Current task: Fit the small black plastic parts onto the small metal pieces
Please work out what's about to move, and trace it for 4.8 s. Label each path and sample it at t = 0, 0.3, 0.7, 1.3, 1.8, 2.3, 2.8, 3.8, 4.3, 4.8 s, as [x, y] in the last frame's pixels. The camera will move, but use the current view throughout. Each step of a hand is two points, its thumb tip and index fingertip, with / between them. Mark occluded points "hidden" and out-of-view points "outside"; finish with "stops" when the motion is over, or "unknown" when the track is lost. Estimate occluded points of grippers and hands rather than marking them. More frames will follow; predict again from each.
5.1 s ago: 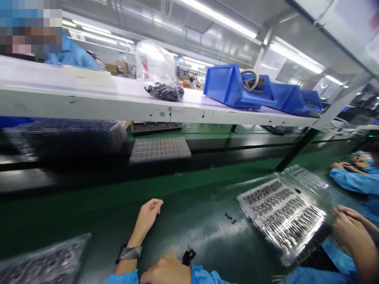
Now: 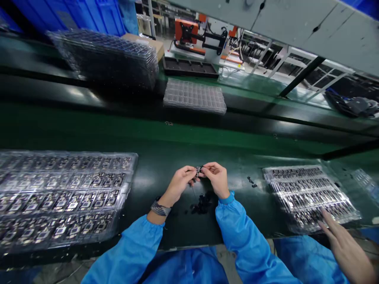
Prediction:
small metal piece: [198, 171] [199, 171] [199, 173] [197, 173] [198, 172] [198, 172] [200, 174] [141, 204] [83, 184] [78, 183]
small black plastic part: [201, 168] [202, 168] [202, 169] [197, 168] [200, 169] [199, 169] [201, 170] [145, 199] hidden hidden
left hand: [199, 171]/[197, 172] [199, 173]/[199, 172] [201, 174]/[198, 174] [200, 173]/[195, 173] [202, 174]/[198, 174] [202, 174]/[198, 173] [204, 177]/[198, 176] [136, 209]/[137, 205] [88, 185]/[83, 182] [83, 186]/[78, 182]
right hand: [202, 169]/[204, 168] [202, 169]/[203, 168] [203, 169]/[202, 168] [201, 171]/[197, 169] [201, 168]/[201, 170] [200, 172]/[199, 171] [201, 170]/[200, 174] [198, 172]/[196, 177] [193, 177]/[192, 183] [193, 179]/[190, 183]

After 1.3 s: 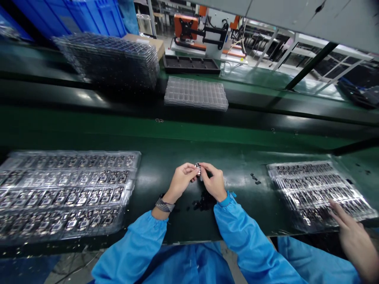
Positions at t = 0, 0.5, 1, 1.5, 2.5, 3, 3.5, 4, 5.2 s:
small metal piece: [198, 170] [199, 168] [199, 168] [201, 171] [142, 199] [90, 181] [86, 180] [92, 177] hidden
small black plastic part: [198, 165] [200, 165] [200, 165] [201, 167] [146, 195] hidden hidden hidden hidden
left hand: [201, 170]/[197, 170] [203, 170]/[199, 171] [203, 171]/[199, 170] [204, 173]/[199, 172] [137, 204]/[139, 201] [94, 182]/[90, 179] [90, 182]/[86, 179] [93, 180]/[94, 176] [192, 158]/[191, 160]
right hand: [202, 168]/[197, 166] [202, 165]/[202, 166] [201, 169]/[200, 168] [201, 167]/[201, 170] [199, 169]/[198, 173] [194, 174]/[194, 179] [194, 175]/[192, 180] [194, 176]/[192, 180] [177, 215]/[177, 210]

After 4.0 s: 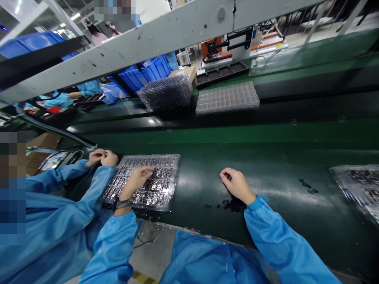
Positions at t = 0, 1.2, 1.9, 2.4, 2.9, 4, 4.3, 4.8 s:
left hand: [153, 173]/[154, 171] [220, 158]/[220, 160] [219, 158]/[220, 161] [226, 168]/[228, 169] stops
right hand: [222, 175]/[221, 179] [209, 210]/[209, 205] [212, 204]/[214, 203] [232, 165]/[234, 167] [229, 168]/[229, 168] [226, 168]/[227, 169] stops

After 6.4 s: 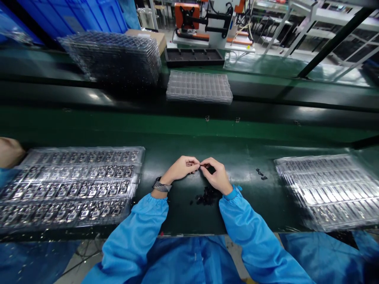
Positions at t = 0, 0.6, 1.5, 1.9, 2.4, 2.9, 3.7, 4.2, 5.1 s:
small metal piece: [238, 120] [238, 120] [240, 118] [206, 151] [197, 163] stops
small black plastic part: [200, 165] [200, 166] [205, 163] [207, 161] [202, 164] stops
left hand: [201, 167]/[200, 169] [201, 143]/[199, 145] [238, 119]/[230, 117] [203, 155]/[199, 147] [198, 165]/[197, 160] [198, 165]/[197, 162] [199, 167]/[197, 163] stops
right hand: [202, 167]/[200, 167] [202, 166]/[200, 166] [206, 163]/[203, 161] [208, 161]/[207, 161] [201, 164]/[203, 164] stops

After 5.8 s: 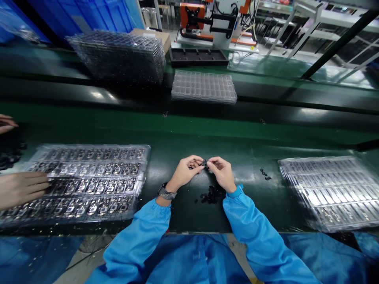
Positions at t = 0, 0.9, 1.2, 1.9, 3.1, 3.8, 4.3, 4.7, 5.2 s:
small metal piece: [204, 163] [206, 164] [205, 163] [204, 163] [195, 175] [92, 172] [95, 170] hidden hidden
small black plastic part: [205, 161] [207, 162] [207, 160] [207, 161] [197, 172] hidden hidden hidden hidden
left hand: [205, 167]/[203, 162] [206, 168]/[206, 161] [206, 168]/[204, 160] [206, 168]/[207, 161] [195, 181]/[197, 170] [105, 172]/[97, 166] [102, 171]/[100, 167] [86, 171]/[81, 170] [185, 160]/[183, 158]
right hand: [207, 163]/[208, 163] [210, 161]/[208, 167] [209, 162]/[207, 165] [206, 164]/[208, 164] [212, 159]/[210, 160] [207, 163]/[206, 166] [207, 165]/[206, 168] [192, 193]/[193, 191] [182, 208]/[184, 206]

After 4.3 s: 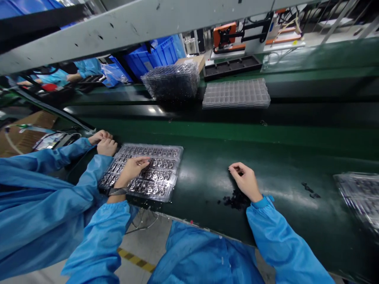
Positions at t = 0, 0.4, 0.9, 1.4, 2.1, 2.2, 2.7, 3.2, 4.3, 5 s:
left hand: [152, 162]/[150, 160] [144, 160]/[141, 159] [208, 159]/[208, 158] [226, 141]/[224, 143] stops
right hand: [230, 168]/[230, 171] [216, 193]/[216, 191] [206, 206]/[208, 204] [217, 177]/[219, 178] [219, 173]/[224, 171] [219, 175]/[224, 173] [221, 174]/[223, 172] [219, 172]/[224, 172] [223, 177]/[222, 173] [219, 175]/[222, 173]

